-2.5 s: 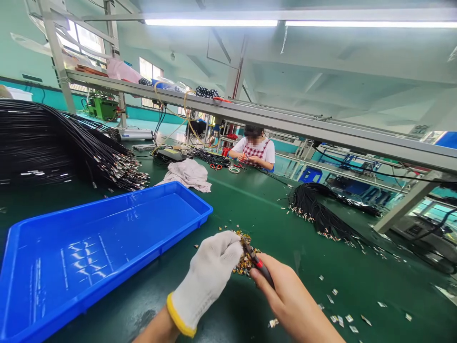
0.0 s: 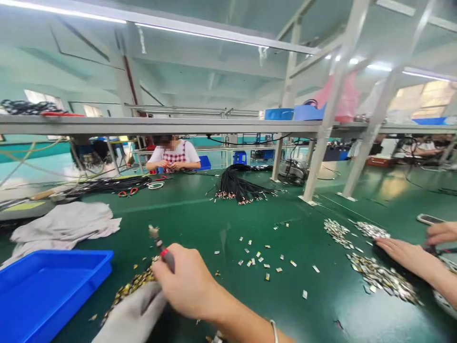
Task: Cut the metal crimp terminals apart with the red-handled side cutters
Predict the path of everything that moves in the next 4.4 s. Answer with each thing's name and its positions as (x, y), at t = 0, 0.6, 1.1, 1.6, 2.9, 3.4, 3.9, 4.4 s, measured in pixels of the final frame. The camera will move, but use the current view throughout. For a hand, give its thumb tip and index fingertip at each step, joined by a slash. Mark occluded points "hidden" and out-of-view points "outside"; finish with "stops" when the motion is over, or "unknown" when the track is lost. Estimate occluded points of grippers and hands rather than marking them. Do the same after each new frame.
red-handled side cutters: (164, 252) (193, 218) (189, 232) (173, 261) (169, 271) (155, 288) (158, 294) (158, 296)
right hand: (151, 270)/(158, 274) (192, 227)/(194, 235) (188, 241)/(190, 249) (159, 280)/(165, 286) (156, 290)/(158, 294) (139, 303)/(143, 312) (142, 312)/(145, 308) (142, 316)/(146, 311)

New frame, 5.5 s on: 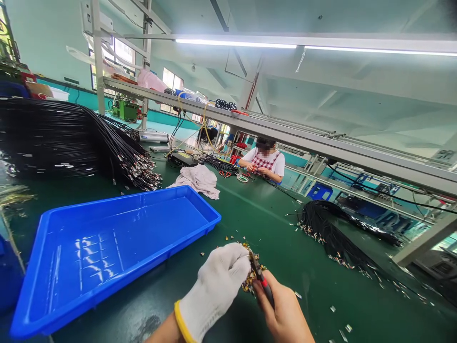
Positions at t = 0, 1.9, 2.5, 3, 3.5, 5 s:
red-handled side cutters: (262, 280) (325, 250) (267, 272) (236, 294) (275, 274) (268, 275)
left hand: (244, 257)/(250, 275) (295, 339)/outside (226, 233)/(225, 236) (220, 228)/(219, 229) (248, 269)/(248, 279) (244, 252)/(243, 268)
right hand: (253, 281)/(253, 293) (322, 259)/(319, 263) (266, 288)/(264, 291) (245, 302)/(239, 302) (263, 279)/(267, 291) (260, 279)/(256, 289)

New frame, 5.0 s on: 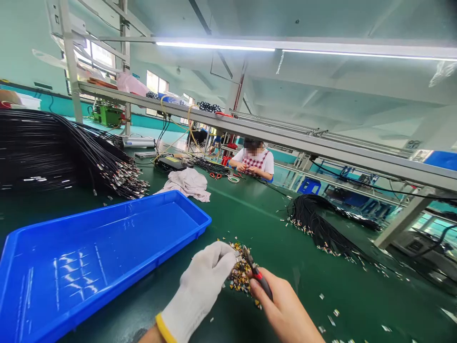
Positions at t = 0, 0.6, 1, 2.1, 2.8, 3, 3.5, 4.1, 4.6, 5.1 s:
red-handled side cutters: (257, 273) (254, 280) (255, 283) (256, 283) (256, 284) (253, 283) (246, 281) (250, 285) stops
small metal crimp terminal: (239, 255) (237, 257) (239, 261) (241, 267) (240, 267) stops
right hand: (249, 278)/(247, 288) (246, 285)/(244, 294) (247, 289)/(244, 296) (249, 290)/(251, 304) (245, 288)/(249, 303) (243, 286)/(246, 301) (237, 285)/(241, 300) (242, 291)/(240, 306) stops

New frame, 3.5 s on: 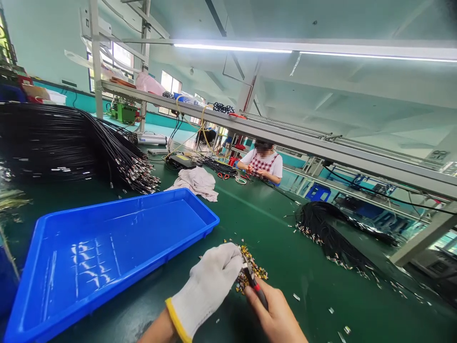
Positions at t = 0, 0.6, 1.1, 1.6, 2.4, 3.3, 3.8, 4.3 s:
red-handled side cutters: (254, 284) (260, 289) (259, 285) (260, 286) (259, 284) (281, 271) (284, 265) (272, 269)
small metal crimp terminal: (244, 265) (248, 268) (247, 266) (248, 266) (248, 265) (247, 263) (261, 266) (252, 265)
left hand: (237, 255)/(241, 271) (240, 258)/(249, 268) (241, 257)/(247, 266) (242, 256)/(250, 268) (241, 255)/(247, 263) (247, 258)/(249, 267) (264, 278)/(262, 286) (257, 273)/(256, 270)
right hand: (245, 287)/(247, 303) (252, 294)/(247, 309) (249, 288)/(250, 307) (250, 291)/(248, 307) (250, 289)/(247, 298) (268, 272)/(269, 286) (271, 265)/(270, 275) (257, 266)/(253, 274)

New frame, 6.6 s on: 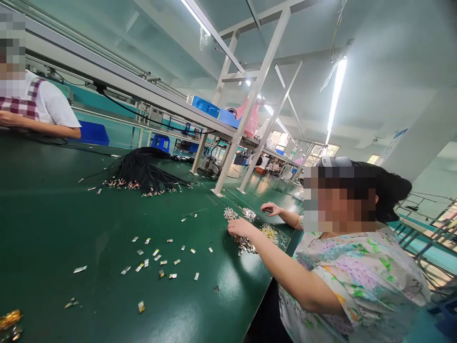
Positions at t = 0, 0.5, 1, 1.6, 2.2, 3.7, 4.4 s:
right hand: (226, 231)/(225, 227) (224, 205)/(219, 208) outside outside unknown

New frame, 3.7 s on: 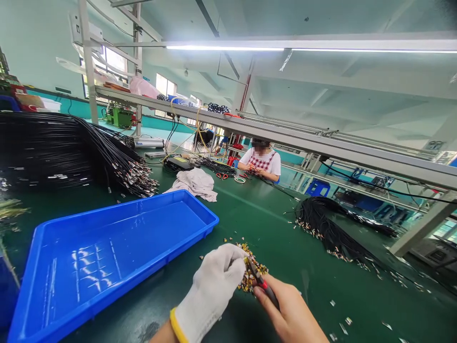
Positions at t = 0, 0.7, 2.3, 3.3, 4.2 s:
red-handled side cutters: (262, 282) (260, 282) (313, 245) (303, 260) (283, 329)
left hand: (238, 260)/(246, 267) (238, 261)/(245, 267) (285, 324)/(288, 334) (269, 278)/(269, 277) (246, 251)/(245, 248)
right hand: (254, 285)/(255, 299) (250, 286)/(254, 298) (319, 258)/(317, 261) (304, 274)/(301, 280) outside

